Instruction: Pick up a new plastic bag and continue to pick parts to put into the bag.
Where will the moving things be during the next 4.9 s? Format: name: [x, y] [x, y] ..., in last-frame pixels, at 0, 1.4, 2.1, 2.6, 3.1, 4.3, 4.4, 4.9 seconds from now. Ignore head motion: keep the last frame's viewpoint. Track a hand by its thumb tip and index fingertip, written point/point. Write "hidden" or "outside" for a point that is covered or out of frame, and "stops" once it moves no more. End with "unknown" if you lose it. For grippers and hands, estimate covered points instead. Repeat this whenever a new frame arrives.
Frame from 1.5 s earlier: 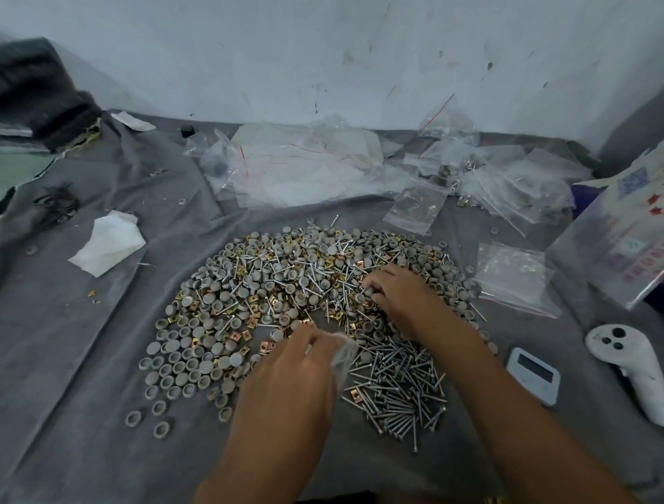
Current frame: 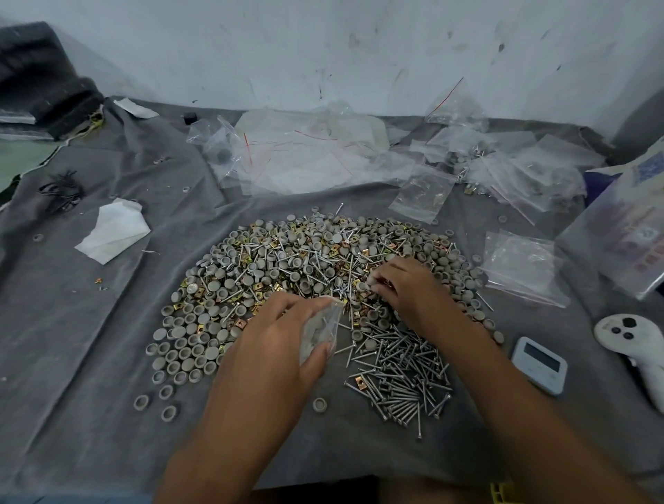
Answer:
small clear zip bag: [321, 330] [318, 344] [326, 338] [326, 336] [326, 337] [323, 346] [322, 348] [331, 338]
left hand: [332, 341]/[335, 295] [337, 354]/[334, 309] [341, 354]/[338, 307] [341, 350]/[342, 305] [342, 349]/[342, 304] [342, 350]/[340, 316] [341, 350]/[339, 316] [346, 353]/[344, 307]
right hand: [374, 283]/[371, 276] [328, 335]/[322, 321] [406, 322]/[409, 312] [417, 312]/[418, 308] [411, 312]/[415, 307] [322, 331]/[330, 324] [321, 331]/[331, 323] [353, 288]/[357, 278]

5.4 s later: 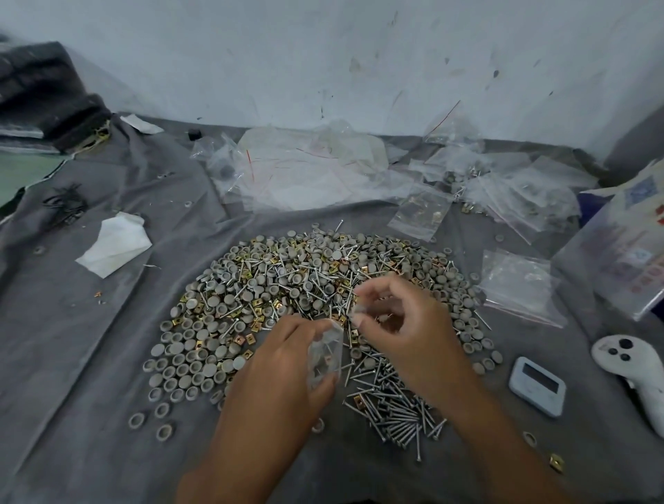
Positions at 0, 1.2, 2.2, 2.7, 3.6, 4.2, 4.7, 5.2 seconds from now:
small clear zip bag: [325, 354] [319, 356] [318, 352] [315, 353] [322, 354] [318, 352] [302, 346] [292, 340]
left hand: [342, 367]/[339, 318] [332, 372]/[327, 323] [333, 365]/[327, 319] [328, 366]/[326, 320] [340, 362]/[334, 318] [333, 365]/[329, 318] [316, 365]/[311, 316] [305, 359]/[297, 311]
right hand: [354, 314]/[355, 295] [347, 332]/[347, 316] [339, 341]/[342, 321] [339, 341]/[334, 323] [345, 336]/[351, 312] [362, 343]/[366, 323] [354, 390]/[347, 378] [350, 388]/[354, 383]

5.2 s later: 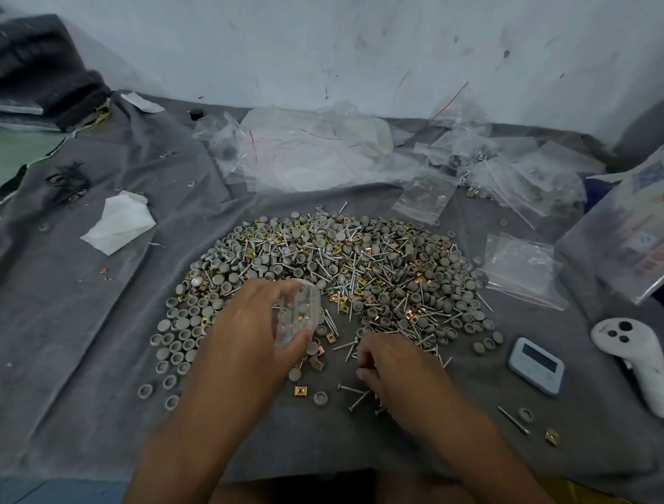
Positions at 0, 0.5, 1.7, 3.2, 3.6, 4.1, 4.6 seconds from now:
small clear zip bag: [298, 314] [300, 314] [327, 334] [296, 313] [301, 312] [308, 318] [318, 330]
square brass clip: [301, 391] [301, 391] [301, 391] [301, 391] [301, 391] [334, 351] hidden
left hand: [310, 333]/[303, 286] [311, 333]/[307, 285] [344, 348]/[349, 306] [309, 334]/[305, 286] [314, 333]/[311, 285] [322, 344]/[318, 293] [334, 345]/[333, 304]
right hand: [353, 363]/[358, 358] [307, 360]/[315, 345] [343, 325]/[352, 327] [362, 352]/[363, 345] [296, 396]/[300, 384] [336, 356]/[335, 351] [327, 323]/[318, 309]

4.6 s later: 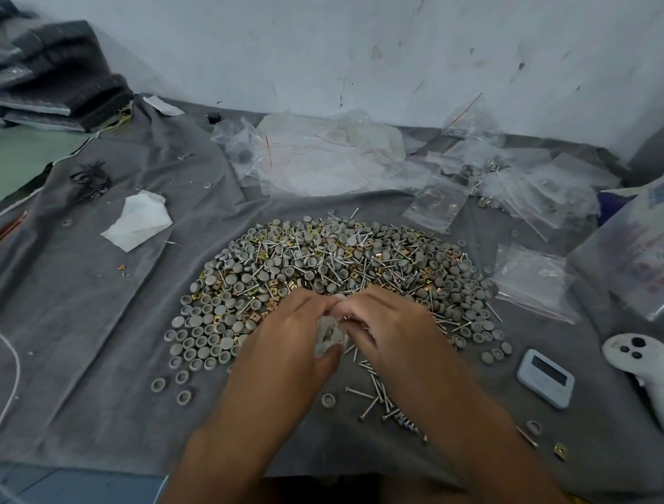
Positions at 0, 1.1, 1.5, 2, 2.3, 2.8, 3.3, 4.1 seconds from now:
small clear zip bag: [330, 333] [336, 287] [338, 272] [348, 289] [348, 312] [353, 310] [367, 307] [374, 334]
left hand: [345, 347]/[345, 307] [315, 271]/[304, 238] [305, 242]/[289, 222] [356, 259]/[326, 226] [360, 274]/[329, 246] [352, 287]/[313, 270] [345, 286]/[286, 278] [371, 329]/[326, 291]
right hand: [339, 325]/[331, 311] [359, 243]/[354, 240] [373, 234]/[362, 237] [361, 251]/[355, 258] [357, 272]/[350, 274] [376, 277]/[366, 285] [406, 280]/[389, 282] [400, 295]/[388, 297]

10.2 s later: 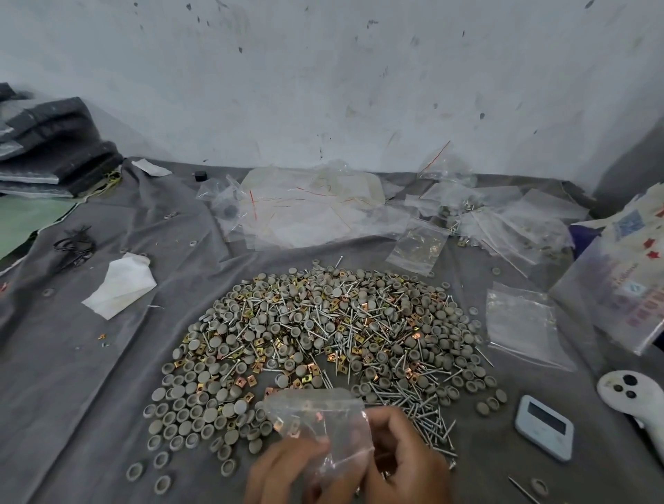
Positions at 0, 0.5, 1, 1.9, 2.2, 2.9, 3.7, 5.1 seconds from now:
small clear zip bag: [325, 420] [298, 405] [282, 381] [314, 378] [326, 386] [341, 387] [338, 380] [353, 388]

